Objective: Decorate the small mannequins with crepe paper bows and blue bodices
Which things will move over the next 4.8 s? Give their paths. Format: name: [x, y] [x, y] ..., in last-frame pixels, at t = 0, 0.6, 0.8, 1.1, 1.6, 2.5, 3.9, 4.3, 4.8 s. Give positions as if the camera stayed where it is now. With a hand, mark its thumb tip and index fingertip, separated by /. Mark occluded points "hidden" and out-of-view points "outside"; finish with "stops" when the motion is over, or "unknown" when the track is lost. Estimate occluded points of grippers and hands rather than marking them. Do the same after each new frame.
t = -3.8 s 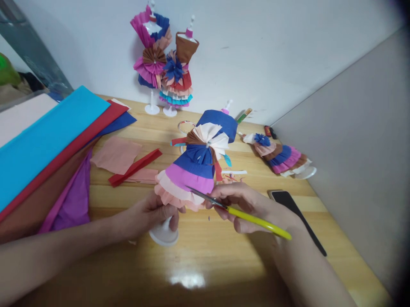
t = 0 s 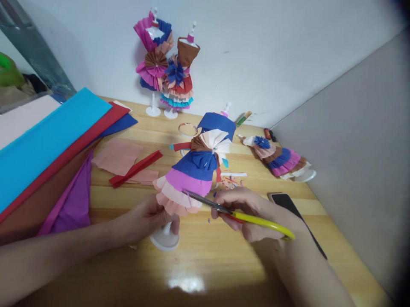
mannequin with blue bodice and white-brown bow: [195, 170] [194, 169] [194, 168] [193, 168] [194, 169] [188, 166] stops
scissors with yellow and red handles: [234, 214] [234, 214] [233, 213] [235, 214] [234, 216] [249, 220] [217, 205] stops
right hand: [232, 239]/[214, 221] [237, 238]/[215, 221] [240, 244]/[215, 222] [240, 243]/[216, 222] [237, 246]/[213, 222] [245, 246]/[230, 220] [218, 201]/[208, 186] [215, 202]/[208, 187] [218, 200]/[208, 188]

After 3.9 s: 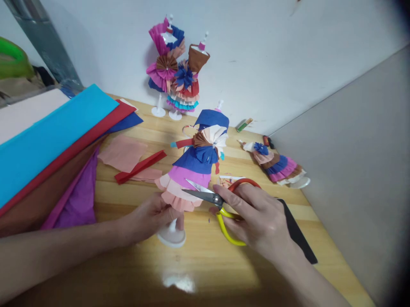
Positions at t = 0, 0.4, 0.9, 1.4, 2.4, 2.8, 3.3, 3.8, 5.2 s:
mannequin with blue bodice and white-brown bow: [193, 166] [193, 167] [194, 168] [192, 162] [184, 156] [186, 160] stops
scissors with yellow and red handles: [222, 205] [221, 204] [220, 205] [230, 237] [203, 234] stops
left hand: [185, 210]/[180, 228] [184, 212]/[180, 229] [186, 212]/[179, 230] [185, 205]/[178, 228] [181, 196]/[177, 217] [182, 198]/[177, 216] [183, 198]/[177, 220] [185, 200]/[180, 221] [182, 199]/[177, 222]
right hand: [222, 201]/[214, 186] [220, 202]/[214, 187] [223, 200]/[214, 188] [230, 240]/[218, 221] [215, 245]/[207, 230] [192, 194]/[186, 189] [211, 201]/[205, 205] [221, 207]/[216, 210] [207, 234]/[206, 233]

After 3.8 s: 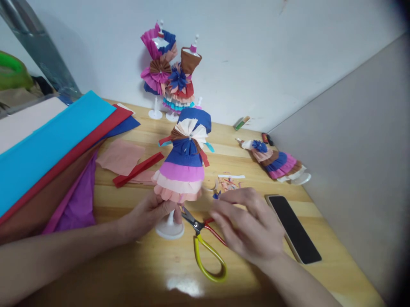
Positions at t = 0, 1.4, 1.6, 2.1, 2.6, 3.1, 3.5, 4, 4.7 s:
scissors with yellow and red handles: [202, 234] [201, 233] [201, 233] [214, 244] [243, 239] [210, 194] [218, 197] [216, 196] [210, 198]
right hand: [215, 207]/[210, 211] [204, 235]/[204, 234] [206, 242]/[199, 225] [224, 252]/[214, 235] [234, 257]/[221, 210] [212, 198]/[204, 178] [221, 198]/[215, 182] [217, 197]/[214, 181] [212, 201]/[206, 186]

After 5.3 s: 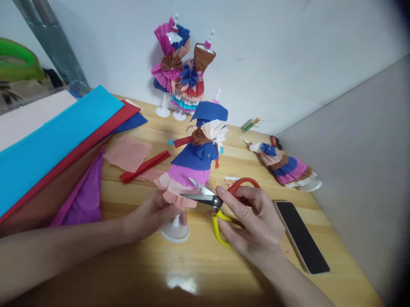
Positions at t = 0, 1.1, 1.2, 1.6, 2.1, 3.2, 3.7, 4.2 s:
mannequin with blue bodice and white-brown bow: [193, 163] [198, 166] [198, 166] [199, 167] [199, 167] [201, 154] [208, 158] hidden
scissors with yellow and red handles: [222, 206] [228, 223] [227, 223] [230, 223] [231, 224] [200, 240] [207, 259] [189, 234]
left hand: [189, 205]/[183, 222] [189, 209]/[183, 224] [190, 208]/[183, 224] [190, 212]/[184, 224] [189, 210]/[184, 224] [185, 204]/[182, 201] [177, 199]/[177, 200] unknown
right hand: [219, 210]/[216, 188] [243, 228]/[213, 230] [244, 229]/[212, 229] [246, 229]/[212, 227] [246, 233]/[213, 229] [211, 246]/[189, 227] [221, 268]/[191, 249] [198, 242]/[182, 219]

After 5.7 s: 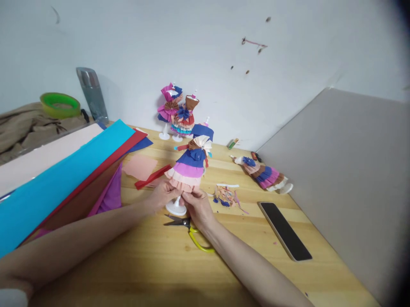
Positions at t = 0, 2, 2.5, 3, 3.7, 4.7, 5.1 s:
mannequin with blue bodice and white-brown bow: [190, 164] [182, 183] [183, 190] stops
red crepe paper strip: [152, 177] [151, 158] [188, 214] [172, 252] [180, 268] [175, 254] [175, 254]
white tape roll: hidden [196, 168] [196, 168] [196, 168] [206, 166] [192, 213] [206, 211]
left hand: [188, 191]/[180, 201] [153, 151]/[149, 155] [177, 197]/[170, 206] [169, 236]/[163, 242] [180, 264]/[175, 253] [172, 219]/[174, 214] [198, 226]/[196, 233]
right hand: [182, 193]/[183, 196] [181, 199]/[190, 216] [208, 174]/[205, 162] [207, 173]/[203, 169] [208, 170]/[204, 170] [206, 226]/[199, 216] [217, 224]/[209, 207]

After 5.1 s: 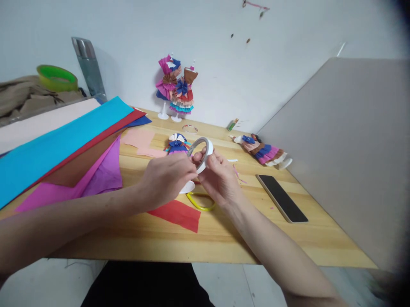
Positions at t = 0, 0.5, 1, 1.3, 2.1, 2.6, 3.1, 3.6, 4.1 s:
white tape roll: [201, 157] [196, 150] [194, 156] [199, 149] [185, 152] [182, 146] [181, 138] [161, 111] [155, 110]
left hand: [192, 169]/[191, 179] [193, 158]/[185, 169] [190, 162]/[187, 172] [194, 161]/[188, 175] [181, 149]/[174, 156] [187, 161]/[178, 169] [188, 161]/[179, 170] [162, 107]/[167, 111] [152, 98]/[153, 109]
right hand: [209, 155]/[203, 153] [189, 163]/[191, 152] [188, 167]/[188, 167] [195, 166]/[193, 171] [199, 163]/[194, 168] [203, 164]/[203, 170] [194, 182]/[193, 190] [165, 168]/[174, 181] [161, 170]/[163, 174]

